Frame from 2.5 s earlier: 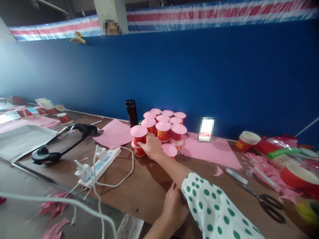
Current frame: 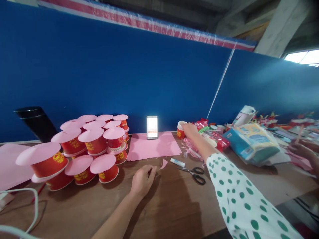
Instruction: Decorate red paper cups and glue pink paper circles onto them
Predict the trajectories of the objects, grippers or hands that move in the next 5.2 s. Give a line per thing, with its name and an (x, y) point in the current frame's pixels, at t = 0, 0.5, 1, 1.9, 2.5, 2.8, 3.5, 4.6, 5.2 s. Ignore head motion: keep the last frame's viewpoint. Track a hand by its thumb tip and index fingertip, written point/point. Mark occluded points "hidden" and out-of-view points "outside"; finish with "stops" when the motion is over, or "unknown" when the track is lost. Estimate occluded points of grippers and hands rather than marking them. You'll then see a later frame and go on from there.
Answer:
white and blue glue stick: (177, 162) (177, 162) (177, 162) (152, 165) (152, 165) (154, 165) (157, 166) (157, 167) (155, 169)
translucent glue stick cap: hidden hidden hidden hidden (172, 153) (166, 158) (164, 162) (161, 166) hidden
left hand: (155, 167)/(154, 175) (155, 167)/(153, 176) (155, 168)/(154, 175) (156, 168)/(155, 165) (156, 167)/(157, 164) (155, 168)/(156, 164) (157, 168)/(159, 165) (157, 171)/(160, 166) (156, 171)/(156, 161)
right hand: (181, 128)/(180, 125) (167, 149)/(166, 144) (176, 155)/(177, 155) (183, 151)/(184, 146) (172, 153)/(172, 151) (167, 158)/(166, 156) (165, 163)/(163, 159) (161, 165)/(160, 163) (158, 164)/(157, 164)

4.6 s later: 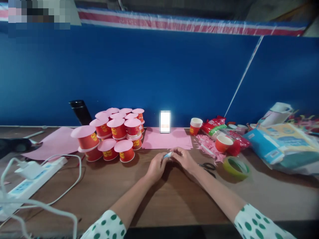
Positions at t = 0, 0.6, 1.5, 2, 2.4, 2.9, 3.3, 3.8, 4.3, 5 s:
white and blue glue stick: (167, 156) (165, 157) (195, 151) (202, 153) stops
left hand: (167, 158)/(170, 155) (166, 159)/(167, 150) (170, 160)/(170, 156) (170, 160)/(170, 156) (170, 160)/(170, 157) (168, 161)/(171, 160) (167, 162)/(171, 159) (169, 164)/(173, 160) (158, 150)/(166, 161) (168, 158)/(171, 159)
right hand: (171, 153)/(170, 152) (168, 152)/(167, 153) (195, 142)/(195, 143) (197, 144)/(195, 142) (198, 145)/(196, 140) (155, 151)/(152, 150) (124, 178)/(124, 177) (123, 179)/(127, 179) (154, 154)/(152, 149) (181, 144)/(182, 136)

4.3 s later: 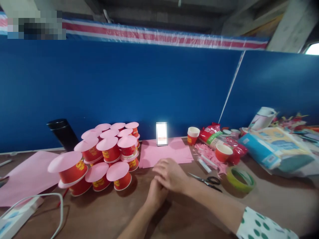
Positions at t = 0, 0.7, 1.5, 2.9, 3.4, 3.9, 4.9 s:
left hand: (159, 171)/(169, 181) (171, 179)/(174, 179) (166, 174)/(165, 171) stops
right hand: (155, 177)/(152, 171) (182, 157)/(181, 148) (184, 164)/(181, 163) (197, 151)/(195, 151) (187, 155)/(185, 151) (184, 154)/(180, 151) (180, 159)/(180, 150)

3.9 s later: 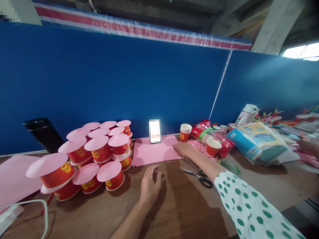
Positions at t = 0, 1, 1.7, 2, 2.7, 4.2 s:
pink paper square with drawn circle: hidden hidden (175, 149) (175, 148) (170, 143) (159, 169)
black-handled scissors: (199, 176) (199, 176) (199, 176) (199, 176) (199, 176) (223, 205)
right hand: (177, 150)/(173, 147) (174, 155)/(173, 147) (173, 152)/(172, 145) (168, 145)/(170, 141) (171, 141)/(171, 139) (204, 179)/(202, 179)

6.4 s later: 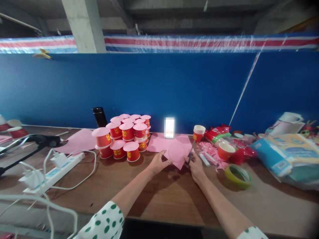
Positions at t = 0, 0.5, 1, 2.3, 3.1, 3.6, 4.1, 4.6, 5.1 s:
pink paper square with drawn circle: (177, 154) (177, 151) (166, 148) (165, 149) (165, 150) (165, 150) (164, 148) stops
black-handled scissors: (190, 155) (189, 154) (187, 149) (177, 153) stops
left hand: (173, 160)/(170, 153) (179, 153)/(177, 152) (168, 149)/(168, 149) (168, 150)/(165, 148) (168, 150)/(167, 150) (167, 150)/(167, 149) (166, 149)/(165, 148) stops
right hand: (183, 156)/(186, 152) (184, 152)/(187, 151) (182, 149)/(184, 148) (174, 158)/(174, 156) (174, 158)/(173, 156) (173, 159)/(173, 157) (175, 158)/(174, 156) stops

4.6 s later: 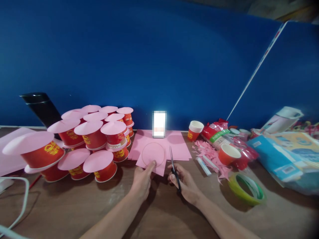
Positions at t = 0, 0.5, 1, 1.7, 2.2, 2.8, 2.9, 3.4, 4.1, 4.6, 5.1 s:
right hand: (169, 176)/(168, 170) (170, 175)/(168, 169) (169, 176)/(168, 170) (166, 178)/(169, 168) (170, 173)/(178, 175) (170, 172)/(179, 170) (170, 172)/(180, 173) (172, 171)/(180, 171) (173, 170)/(178, 159) (169, 173)/(171, 165) (171, 172)/(170, 168)

